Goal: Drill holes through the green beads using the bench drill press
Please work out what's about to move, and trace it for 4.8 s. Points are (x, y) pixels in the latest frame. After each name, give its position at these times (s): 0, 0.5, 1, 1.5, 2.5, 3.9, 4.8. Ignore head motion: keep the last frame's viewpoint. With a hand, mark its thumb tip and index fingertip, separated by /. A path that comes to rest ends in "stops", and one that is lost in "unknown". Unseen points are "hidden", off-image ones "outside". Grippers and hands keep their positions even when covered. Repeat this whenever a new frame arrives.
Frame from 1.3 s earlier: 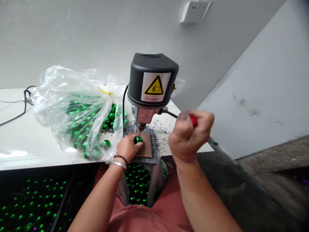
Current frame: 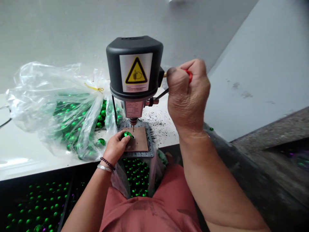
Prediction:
drill press lever with red knob: (188, 76) (189, 78) (184, 103) (177, 122) (186, 77) (185, 89) (186, 89)
shiny green bead: (127, 135) (133, 135) (134, 135) (134, 135) (132, 137) hidden hidden
left hand: (130, 136)/(130, 133) (135, 137)/(134, 131) (137, 138)/(136, 134) (137, 138)/(136, 135) (135, 141)/(133, 132) (107, 147)/(110, 140) unknown
right hand: (174, 65)/(176, 80) (176, 68)/(178, 81) (172, 97)/(176, 103) (166, 117)/(169, 119) (175, 66)/(174, 83) (173, 79)/(174, 91) (175, 80)/(173, 88)

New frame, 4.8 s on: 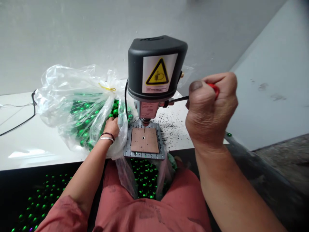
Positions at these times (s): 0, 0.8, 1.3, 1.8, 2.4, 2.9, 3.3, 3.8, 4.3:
drill press lever with red knob: (211, 90) (211, 93) (211, 95) (212, 97) (213, 99) (211, 100) (212, 100) (207, 108) (197, 127)
shiny green bead: hidden hidden (117, 133) (135, 136) (140, 136) (141, 134) (145, 135) stops
right hand: (199, 81)/(195, 89) (197, 86)/(195, 91) (196, 87)/(195, 93) (199, 87)/(198, 95) (199, 90)/(199, 97) (197, 92)/(199, 99) (195, 94)/(200, 100) (190, 104)/(197, 109) (186, 121)/(187, 123)

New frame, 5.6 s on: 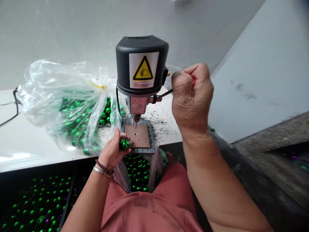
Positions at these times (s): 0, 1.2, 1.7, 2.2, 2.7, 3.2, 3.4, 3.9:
drill press lever with red knob: (192, 81) (192, 86) (183, 112) (179, 120) (173, 126) (190, 83) (188, 87) (185, 88)
shiny green bead: (125, 144) (137, 131) (137, 131) (136, 131) (137, 131) (136, 153) hidden hidden
left hand: (122, 127)/(128, 136) (140, 134)/(137, 126) (140, 135)/(137, 126) (140, 135)/(137, 127) (139, 135)/(137, 127) (139, 158)/(139, 146) (135, 158)/(134, 146) (70, 133)/(46, 129)
right hand: (179, 72)/(180, 82) (180, 78)/(183, 88) (172, 106)/(176, 111) (168, 115)/(171, 116) (166, 122)/(167, 120) (178, 74)/(179, 86) (175, 78)/(176, 87) (172, 80)/(174, 90)

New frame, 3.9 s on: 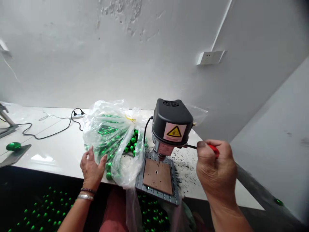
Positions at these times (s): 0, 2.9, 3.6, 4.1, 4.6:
drill press lever with red knob: (212, 151) (216, 156) stops
clear plastic bag of green beads with yellow tie: (113, 140) (115, 127) (112, 134) (114, 130) (116, 132)
left hand: (104, 154)/(91, 146) (138, 157)/(144, 148) (116, 171)/(125, 166) (123, 168)/(125, 169) (131, 153)/(135, 149)
right hand: (200, 143)/(201, 147) (197, 149)/(202, 150) stops

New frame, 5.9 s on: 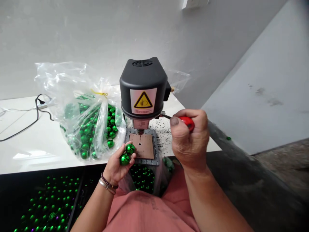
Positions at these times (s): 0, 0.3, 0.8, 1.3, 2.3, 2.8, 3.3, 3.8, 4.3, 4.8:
drill press lever with red knob: (187, 123) (189, 115) (184, 82) (185, 82) (186, 82) (186, 82) (189, 88) (181, 138) (178, 143) (177, 146)
shiny green bead: (130, 149) (134, 155) (136, 162) (136, 161) (137, 140) (140, 141) stops
shiny green bead: (125, 159) (127, 166) (127, 175) (128, 173) hidden hidden hidden hidden hidden hidden
left hand: (127, 146)/(131, 143) (131, 153)/(134, 150) (132, 159)/(136, 155) (134, 158)/(136, 159) (140, 143)/(139, 139) (142, 145)/(139, 140) stops
right hand: (174, 118)/(175, 119) (176, 108)/(176, 112) (173, 74)/(175, 90) (174, 74)/(174, 89) (172, 72)/(180, 87) (172, 72)/(180, 87) (174, 82)/(180, 94) (169, 132)/(173, 133) (167, 139)/(171, 135) (167, 139)/(168, 139)

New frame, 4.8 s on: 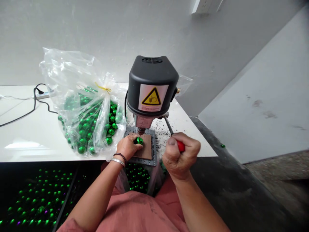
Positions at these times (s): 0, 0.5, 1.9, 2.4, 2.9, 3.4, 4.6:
drill press lever with red knob: (180, 146) (197, 113) (196, 119) (197, 120) (196, 121) (186, 139) (198, 97)
shiny green bead: (139, 141) (137, 157) hidden hidden hidden hidden hidden
shiny green bead: hidden hidden (130, 146) (136, 140) (141, 141) (140, 141) (137, 151)
left hand: (141, 146)/(140, 139) (138, 163)/(138, 152) (131, 145)/(132, 140) (137, 141)/(135, 135) (143, 144)/(144, 137) (143, 144)/(142, 136) (140, 156)/(140, 149)
right hand: (169, 139)/(171, 139) (185, 105)/(187, 114) (184, 111)/(185, 116) (184, 113)/(187, 116) (185, 114)/(186, 118) (175, 132)/(180, 135) (185, 88)/(187, 98)

